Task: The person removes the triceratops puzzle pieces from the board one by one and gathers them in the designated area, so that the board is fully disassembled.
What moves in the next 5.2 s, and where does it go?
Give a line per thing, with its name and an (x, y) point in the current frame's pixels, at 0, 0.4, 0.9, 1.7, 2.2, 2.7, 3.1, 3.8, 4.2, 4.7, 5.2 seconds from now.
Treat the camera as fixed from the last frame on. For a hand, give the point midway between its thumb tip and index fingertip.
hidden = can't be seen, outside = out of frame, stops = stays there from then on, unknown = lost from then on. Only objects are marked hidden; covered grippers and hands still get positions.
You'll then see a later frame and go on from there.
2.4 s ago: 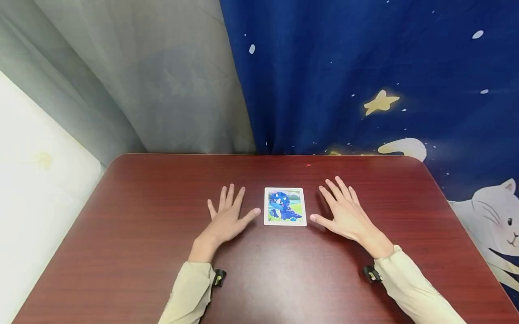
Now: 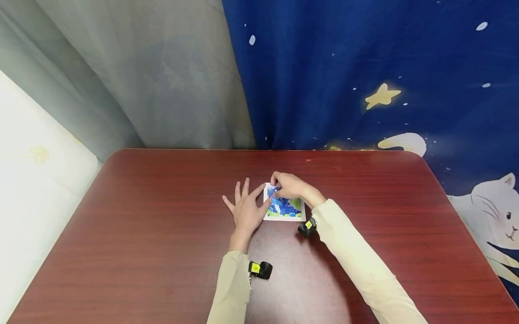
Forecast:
blue and white corner puzzle piece: (272, 192) (273, 191) (273, 190) (289, 183) (310, 183) (308, 187) (308, 187) hidden hidden hidden hidden
right hand: (269, 191) (269, 191) (270, 191) (288, 184) (310, 185) (309, 189) (308, 188) (280, 191) (275, 195) (275, 195) (278, 190)

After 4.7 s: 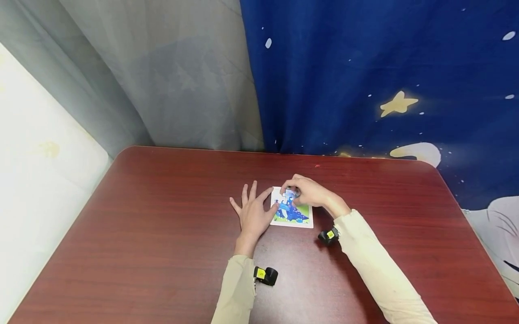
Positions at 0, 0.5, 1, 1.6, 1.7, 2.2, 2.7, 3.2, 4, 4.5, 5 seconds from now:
blue and white edge puzzle piece: (290, 193) (290, 195) (290, 195) (290, 195) (290, 195) (290, 195) (290, 195) (290, 194) (290, 195) (291, 196) (313, 188)
right hand: (283, 200) (286, 195) (296, 197) (295, 200) (293, 199) (290, 197) (281, 200) (281, 200) (283, 198) (287, 199) (311, 191)

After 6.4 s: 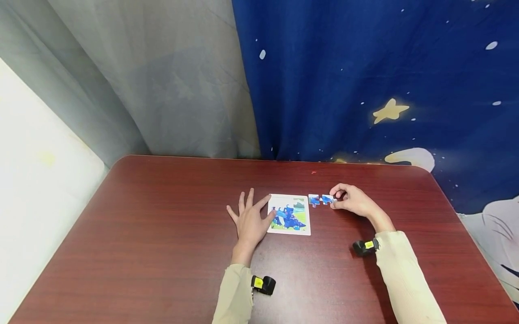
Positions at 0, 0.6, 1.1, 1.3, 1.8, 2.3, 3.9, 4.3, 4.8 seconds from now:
green and white corner puzzle piece: (298, 203) (298, 203) (298, 203) (299, 205) (301, 204) (299, 203) (344, 198) stops
right hand: (328, 202) (315, 198) (293, 210) (293, 210) (293, 210) (296, 205) (343, 198) stops

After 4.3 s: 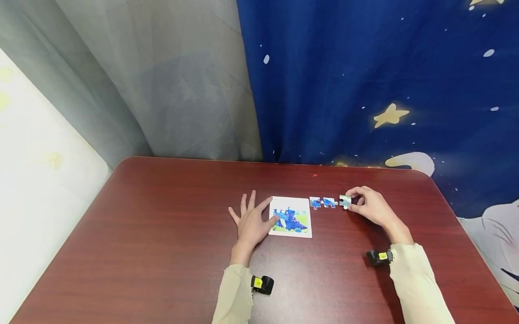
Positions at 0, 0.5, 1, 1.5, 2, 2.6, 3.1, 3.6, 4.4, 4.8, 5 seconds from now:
light blue edge puzzle piece: (280, 215) (280, 215) (280, 215) (280, 215) (280, 215) (280, 216) (282, 215) (280, 215) (281, 211) (313, 204) (321, 207)
right hand: (345, 201) (344, 204) (343, 204) (327, 198) (279, 217) (278, 218) (278, 217) (278, 217) (283, 208) (313, 203) (323, 207)

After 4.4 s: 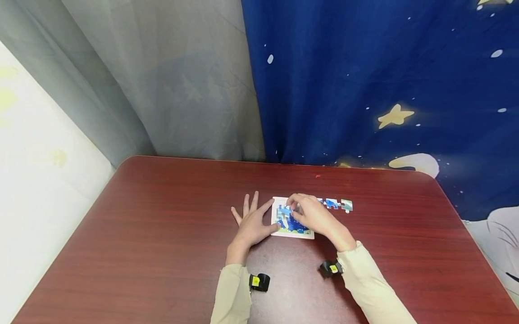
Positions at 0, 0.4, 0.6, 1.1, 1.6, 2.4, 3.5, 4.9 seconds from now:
light blue edge puzzle piece: (284, 212) (316, 204) (324, 208) (321, 216) (320, 216) (320, 216) hidden hidden
right hand: (286, 209) (316, 204) (326, 208) (323, 215) (323, 217) (323, 216) (290, 219) (289, 218)

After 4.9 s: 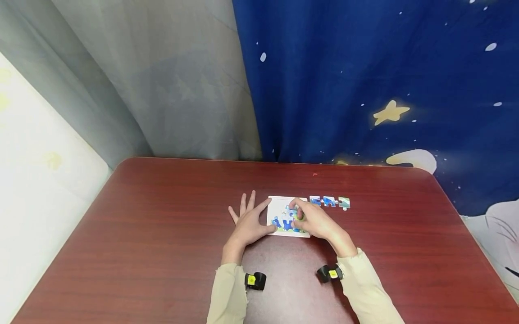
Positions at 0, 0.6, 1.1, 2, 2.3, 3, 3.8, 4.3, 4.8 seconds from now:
dark blue puzzle piece: (291, 214) (288, 213) (288, 213) (306, 206) (324, 206) (334, 214) stops
right hand: (286, 217) (286, 217) (286, 215) (306, 209) (324, 207) (333, 215) stops

